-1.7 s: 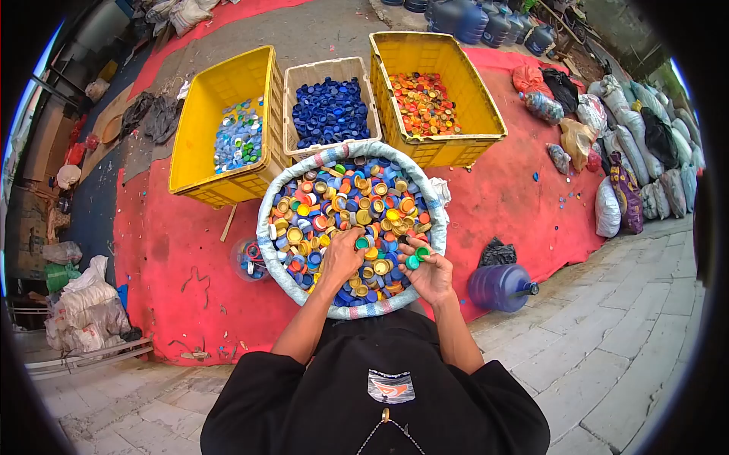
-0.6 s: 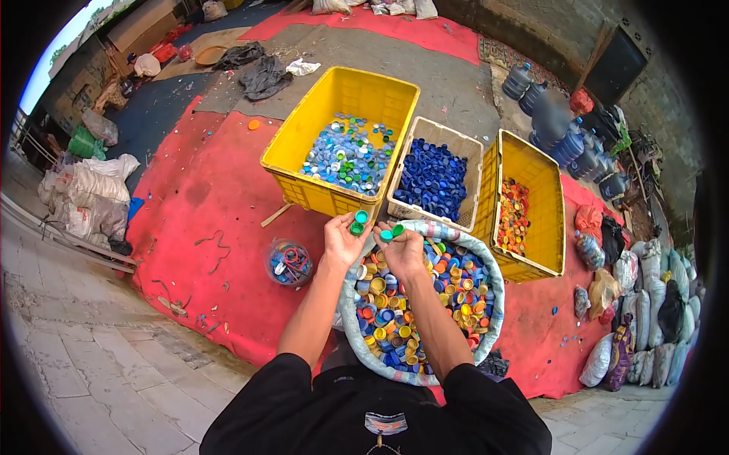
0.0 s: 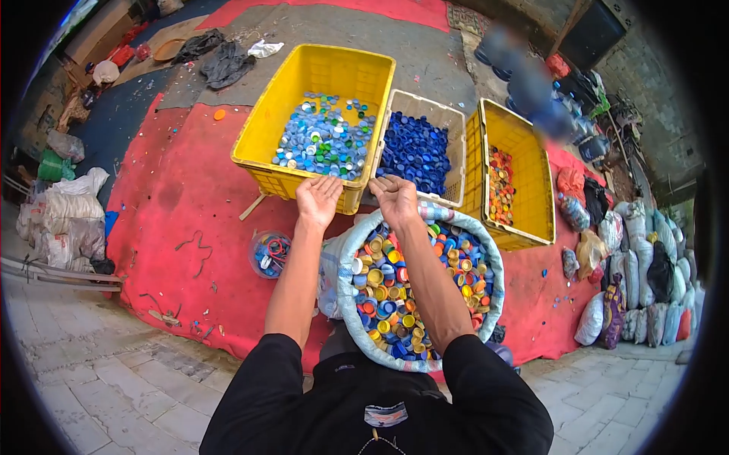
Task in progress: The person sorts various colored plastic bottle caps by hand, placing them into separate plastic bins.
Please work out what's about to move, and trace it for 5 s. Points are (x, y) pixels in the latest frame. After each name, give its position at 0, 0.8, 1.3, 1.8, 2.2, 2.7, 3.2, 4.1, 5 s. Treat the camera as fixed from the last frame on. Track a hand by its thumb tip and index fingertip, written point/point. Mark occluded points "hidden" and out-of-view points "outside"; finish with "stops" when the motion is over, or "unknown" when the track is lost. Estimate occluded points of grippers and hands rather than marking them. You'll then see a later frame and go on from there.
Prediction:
teal bottle caps: hidden hidden (433, 321) (409, 326) (399, 331) hidden hidden (399, 321) (410, 314)
green and teal bottle caps: hidden hidden hidden hidden hidden (471, 325) (471, 335) hidden (470, 279)
left hand: (315, 177)/(329, 176) (426, 320)/(426, 309) (433, 320)/(432, 312) (408, 324)/(412, 312) (398, 320)/(403, 316) (402, 276)/(393, 270) (393, 253)/(390, 243) (397, 313)/(402, 307) (404, 310)/(413, 297)
right hand: (388, 182)/(381, 172) (480, 324)/(482, 313) (475, 330)/(478, 323) (451, 322)/(449, 319) (447, 318)/(444, 316) (476, 323)/(474, 324) (481, 329)/(476, 324) (447, 233)/(451, 231) (473, 278)/(469, 267)

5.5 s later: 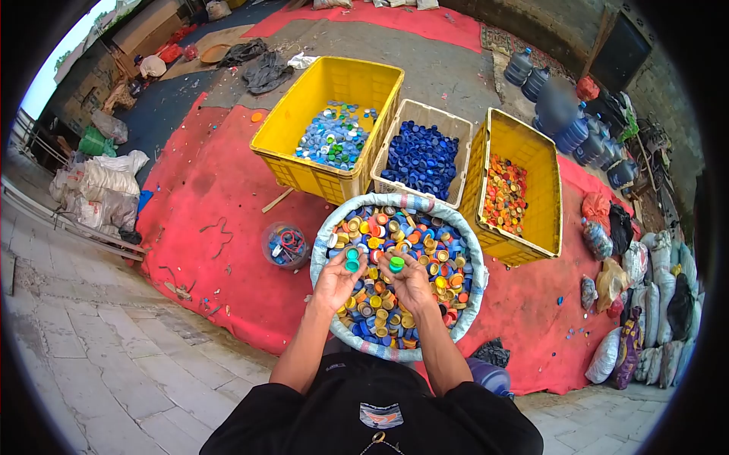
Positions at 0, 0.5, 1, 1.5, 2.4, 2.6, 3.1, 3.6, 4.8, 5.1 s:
teal bottle caps: (352, 260) (328, 159) hidden hidden hidden hidden hidden hidden hidden hidden
green and teal bottle caps: (396, 264) (347, 152) hidden hidden hidden hidden hidden hidden hidden hidden
gold bottle caps: hidden hidden hidden hidden hidden (431, 286) (424, 289) (453, 310) (435, 321) hidden
gold bottle caps: hidden hidden hidden hidden hidden hidden hidden (376, 274) (389, 290) (367, 292)
left hand: (351, 272)/(354, 247) (329, 161)/(332, 151) (303, 184)/(310, 181) (369, 266)/(369, 259) (380, 293)/(379, 289) (405, 284)/(405, 282) (415, 282)/(418, 282) (388, 276)/(377, 255) (386, 291)/(395, 285) (360, 287)/(372, 285)
right hand: (395, 275)/(392, 251) (348, 163)/(346, 155) (343, 243)/(348, 230) (409, 305)/(413, 300) (431, 277)/(446, 266) (418, 284)/(439, 273) (422, 292)/(439, 277) (463, 309)/(464, 295) (447, 315)/(442, 307) (423, 289)/(430, 284)

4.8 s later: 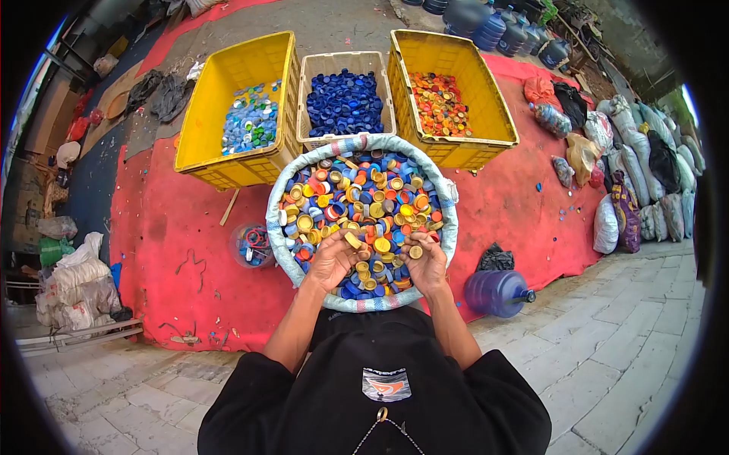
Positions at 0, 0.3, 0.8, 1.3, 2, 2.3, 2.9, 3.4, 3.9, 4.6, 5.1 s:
gold bottle caps: (416, 251) hidden hidden hidden (408, 263) (403, 264) (433, 208) (461, 133) hidden hidden hidden
gold bottle caps: (352, 240) (332, 251) (323, 269) (335, 251) (351, 227) (352, 226) (378, 197) (438, 126) hidden hidden hidden
left hand: (350, 243)/(356, 232) (322, 250)/(333, 242) (326, 250)/(323, 251) (348, 242)/(341, 241) (352, 232)/(349, 211) (354, 227)/(347, 206) (378, 191)/(385, 180) (440, 115)/(441, 117) (425, 119)/(429, 120) (327, 240)/(327, 235) (319, 248)/(318, 244)
right hand: (424, 240)/(415, 234) (389, 224)/(394, 216) (379, 201)/(375, 184) (387, 198)/(393, 195) (409, 255)/(407, 246) (405, 259)/(401, 246) (432, 221)/(433, 192) (460, 140)/(459, 128) (466, 143)/(462, 136) (390, 227)/(389, 210) (381, 216)/(375, 199)

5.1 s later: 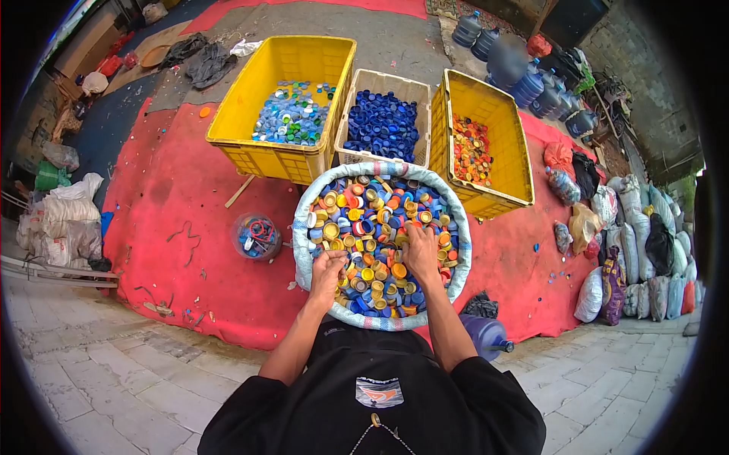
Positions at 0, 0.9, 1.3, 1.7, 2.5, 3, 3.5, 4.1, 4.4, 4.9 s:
gold bottle caps: hidden (421, 280) (416, 281) hidden hidden (382, 266) (399, 271) (420, 279) stops
gold bottle caps: hidden hidden (350, 240) (324, 247) (319, 279) hidden hidden hidden hidden (363, 241)
left hand: (345, 259)/(344, 254) (352, 250)/(350, 225) (357, 246)/(353, 223) (319, 237)/(327, 237) (320, 261)/(321, 264) (359, 254)/(362, 258) (373, 267)/(370, 266) (369, 243)/(369, 235) (369, 243)/(370, 235) (365, 243)/(364, 238)
right hand: (408, 243)/(408, 226) (434, 281)/(423, 269) (424, 275)/(417, 271) (384, 255)/(389, 246) (368, 250)/(375, 233) (366, 271)/(378, 239) (390, 269)/(400, 249) (424, 272)/(421, 259) stops

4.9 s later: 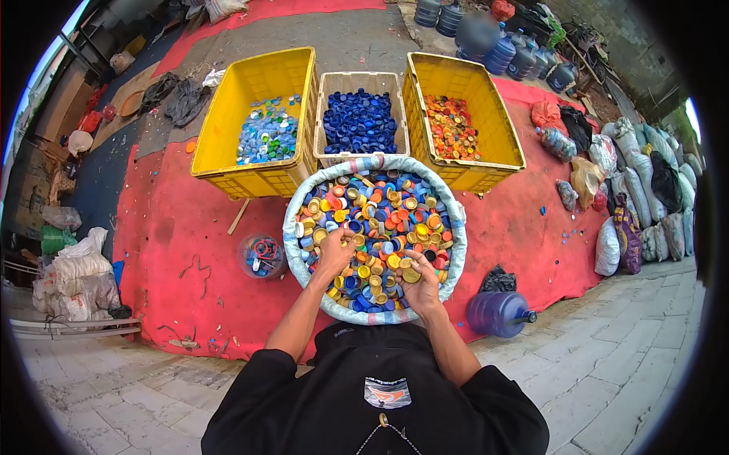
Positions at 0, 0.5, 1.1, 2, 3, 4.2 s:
gold bottle caps: (410, 272) (421, 263) (483, 201) hidden hidden hidden
gold bottle caps: (351, 240) (385, 242) (451, 178) hidden hidden hidden
left hand: (353, 241)/(351, 236) (384, 238)/(386, 237) (449, 187)/(455, 174) (423, 146)/(426, 145) (344, 268)/(346, 263) (402, 206)/(394, 194)
right hand: (415, 263)/(407, 251) (434, 263)/(425, 245) (478, 212)/(484, 192) (479, 176)/(479, 171) (417, 211)/(415, 183) (436, 261)/(443, 247)

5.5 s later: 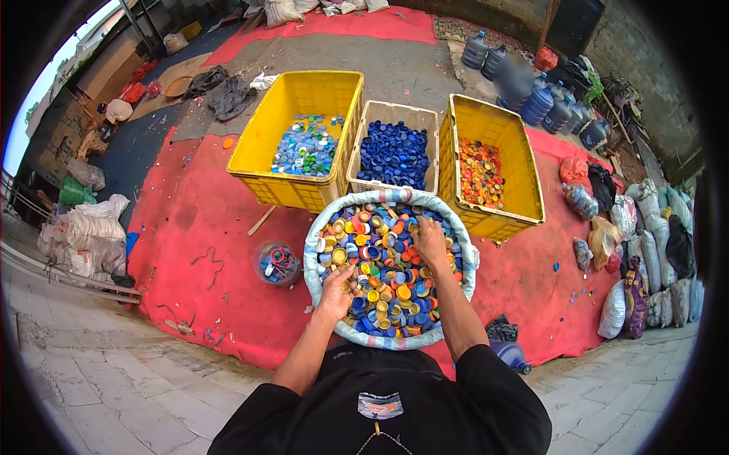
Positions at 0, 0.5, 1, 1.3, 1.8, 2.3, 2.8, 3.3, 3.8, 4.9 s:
gold bottle caps: hidden (438, 264) (444, 293) (446, 293) hidden hidden hidden hidden hidden (483, 261)
gold bottle caps: hidden hidden hidden hidden (416, 267) (419, 277) (420, 278) (414, 274) (397, 267) (454, 242)
left hand: (351, 267)/(352, 268) (402, 238)/(400, 220) (412, 232)/(416, 216) (422, 227)/(419, 223) (417, 272)/(414, 249) (417, 289)/(415, 257) (421, 289)/(415, 251) (415, 275)/(417, 255) (391, 259)/(397, 264) (451, 252)/(461, 233)
right hand: (418, 235)/(419, 219) (441, 263)/(437, 253) (448, 290)/(443, 280) (456, 286)/(446, 282) (429, 274)/(420, 269) (435, 277)/(423, 284) (431, 280)/(425, 281) (428, 279)/(421, 277) (429, 263)/(429, 265) (482, 274)/(483, 251)

